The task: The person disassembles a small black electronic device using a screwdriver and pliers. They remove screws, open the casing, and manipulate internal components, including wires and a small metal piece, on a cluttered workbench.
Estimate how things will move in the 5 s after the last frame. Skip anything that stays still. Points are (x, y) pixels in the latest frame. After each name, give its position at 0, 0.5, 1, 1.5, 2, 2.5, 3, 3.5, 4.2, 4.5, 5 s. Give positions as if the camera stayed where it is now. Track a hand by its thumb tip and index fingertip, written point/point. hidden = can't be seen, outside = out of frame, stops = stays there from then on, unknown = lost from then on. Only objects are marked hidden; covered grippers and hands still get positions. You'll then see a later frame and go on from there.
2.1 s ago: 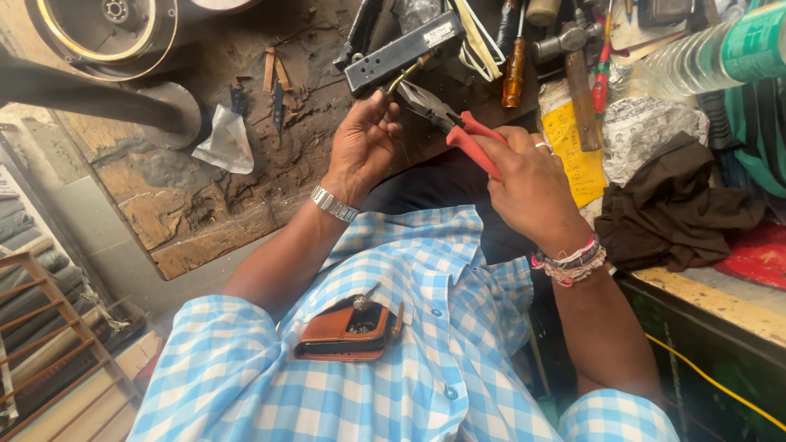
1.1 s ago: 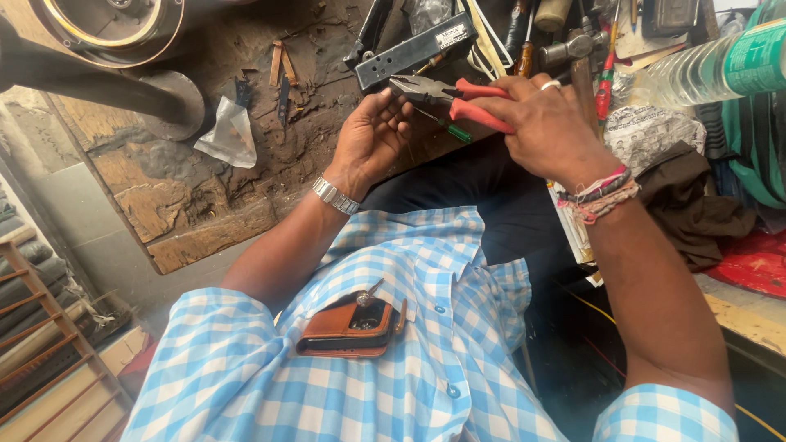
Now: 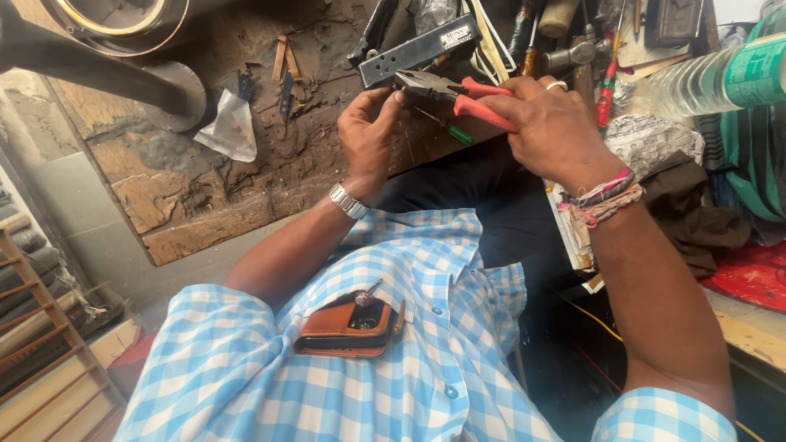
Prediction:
red-handled pliers: (462, 96) (458, 87) (456, 98) (458, 106) (459, 123) (371, 128) (328, 149) (337, 150) (337, 137) (334, 132) (332, 131)
left hand: (398, 95)/(399, 89) (398, 95)/(399, 91) (398, 97)/(399, 91) (411, 105)/(416, 102) (403, 112)/(407, 110) (409, 155)/(410, 110) (322, 185)/(307, 159) (324, 200)/(332, 176) (320, 183)/(319, 166) (318, 178)/(329, 149) (314, 157)/(316, 149)
right hand: (514, 124)/(472, 98) (511, 101)/(484, 84) (493, 126)/(488, 104) (487, 136)/(498, 119) (474, 165)/(477, 135) (393, 190)/(400, 153) (403, 104)/(392, 103) (402, 102)/(396, 98) (398, 103)/(390, 101) stops

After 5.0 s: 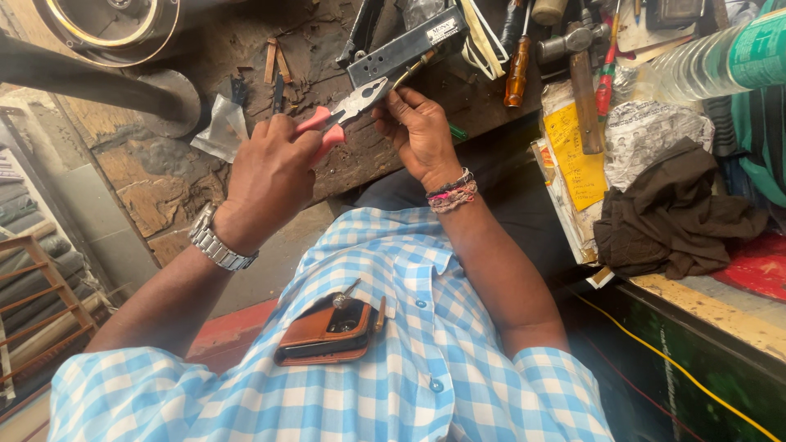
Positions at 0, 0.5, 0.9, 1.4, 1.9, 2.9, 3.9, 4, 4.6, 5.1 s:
red-handled pliers: (327, 125) (334, 132) (340, 135) (343, 139) stops
left hand: (310, 152)/(312, 144) (313, 176)/(325, 169) (331, 187)/(341, 178) (328, 188)/(341, 153) (336, 204)/(352, 163) (325, 191)/(345, 155) (333, 191)/(349, 165) (334, 195)/(349, 171) (334, 196)/(354, 164) (335, 189)/(349, 169)
right hand: (393, 95)/(380, 92) (394, 95)/(382, 91) (399, 89)/(390, 93) (398, 89)/(389, 93) (396, 89)/(390, 95) (397, 91)/(392, 100) stops

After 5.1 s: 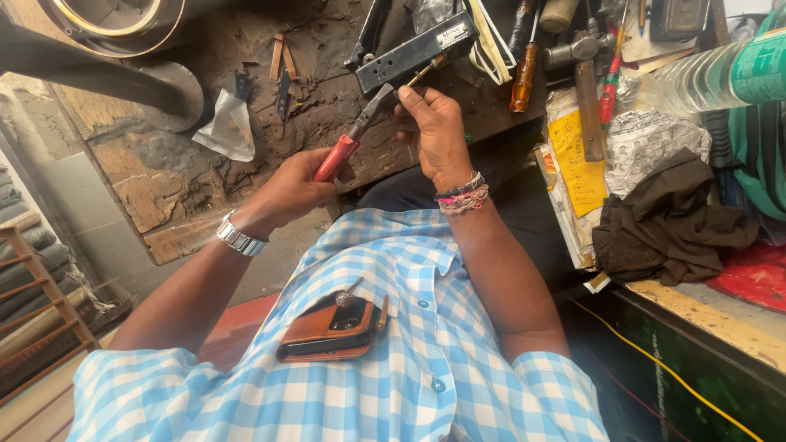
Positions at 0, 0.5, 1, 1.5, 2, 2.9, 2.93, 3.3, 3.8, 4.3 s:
red-handled pliers: (348, 141) (353, 148) (358, 150) (369, 152) stops
left hand: (338, 190)/(351, 170) (344, 201)/(353, 189) (336, 208)/(370, 172) (352, 209)/(386, 171) (366, 207)/(383, 182) (357, 213)/(384, 172) stops
right hand: (405, 91)/(401, 102) (403, 91)/(399, 101) (413, 84)/(410, 93) (411, 85)/(412, 94) (412, 84)/(413, 94) (403, 100)/(414, 91) (401, 101)/(412, 89) (397, 101)/(400, 85) (391, 92)/(402, 90) (404, 100)/(411, 92)

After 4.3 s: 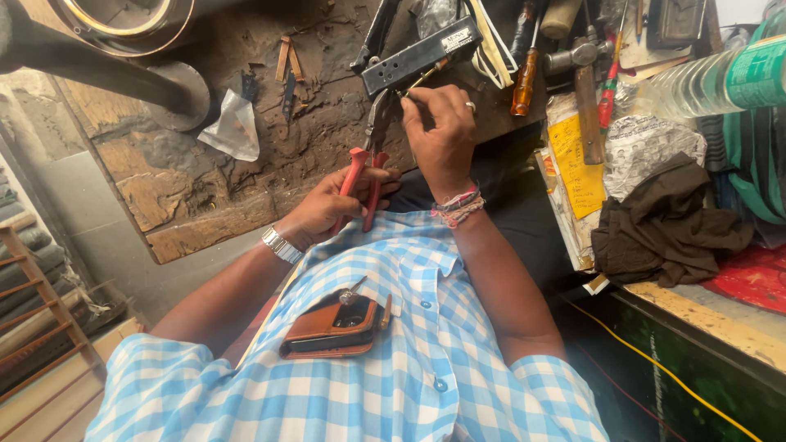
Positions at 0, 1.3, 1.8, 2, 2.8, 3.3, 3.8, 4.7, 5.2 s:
red-handled pliers: (368, 155) (370, 155) (372, 155) (372, 155) (371, 157) (372, 158) (343, 154) (489, 146) (471, 151)
black rectangular device with white label: (420, 56) (421, 62) (422, 63) (422, 62) (420, 62) (421, 63) (420, 67) (419, 71) (412, 28)
left hand: (359, 218)/(388, 176) (354, 216)/(388, 170) (366, 210)/(384, 189) (365, 211)/(386, 183) (357, 217)/(387, 184) (363, 216)/(387, 189) (333, 192)/(346, 161) (446, 194)/(451, 173) (422, 42)/(408, 17)
right hand: (407, 103)/(414, 96) (401, 104)/(404, 103) (403, 103)/(406, 103) (400, 105)/(405, 102) (400, 105)/(405, 102) (401, 105)/(406, 104) (400, 110)/(407, 107) (472, 161)/(464, 143) (448, 195)/(461, 185)

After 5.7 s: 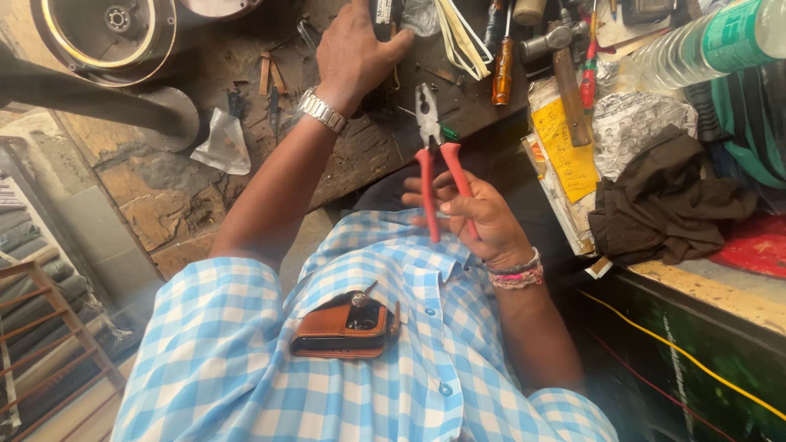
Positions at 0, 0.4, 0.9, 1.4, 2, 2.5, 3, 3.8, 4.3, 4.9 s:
red-handled pliers: (436, 152) (419, 159) (481, 110) (477, 104) (484, 119) (486, 120) (492, 120) (570, 145) (493, 124) (362, 148)
black rectangular device with white label: (384, 27) (387, 30) (397, 30) (411, 28) (421, 34) (430, 35) (435, 33) (387, 23) (366, 27) (378, 49)
left hand: (407, 32)/(371, 2) (412, 32)/(379, 2) (418, 32)/outside (427, 32)/outside (435, 40)/(425, 0) (438, 48)/outside (439, 50)/outside (402, 31)/outside (358, 27)/outside (336, 65)/(332, 43)
right hand: (446, 206)/(430, 168) (439, 213)/(413, 177) (518, 126)/(499, 99) (522, 123)/(495, 92) (527, 147)/(513, 125) (528, 168)/(502, 131) (538, 155)/(518, 129) (601, 210)/(590, 172) (514, 166)/(501, 128) (388, 160)/(367, 150)

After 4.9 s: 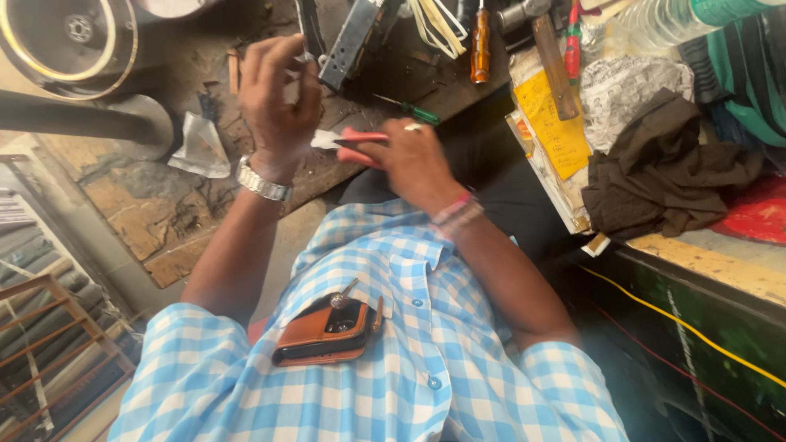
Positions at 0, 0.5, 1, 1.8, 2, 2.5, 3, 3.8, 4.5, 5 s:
red-handled pliers: (349, 144) (329, 137) stops
black rectangular device with white label: (351, 39) (358, 36) (361, 35) (361, 30) (360, 32) (359, 33) (365, 34) stops
left hand: (311, 61)/(303, 39) (335, 99)/(318, 56) (339, 101)/(320, 58) (340, 100)/(322, 57) stops
right hand: (378, 153)/(356, 145) (372, 86)/(367, 85) (371, 76)/(372, 82) (377, 73)/(375, 79) (387, 67)/(391, 55) (379, 63)/(382, 51) (389, 82)/(382, 69) (381, 90)/(382, 74) (382, 80)/(381, 65) (373, 75)/(368, 75)

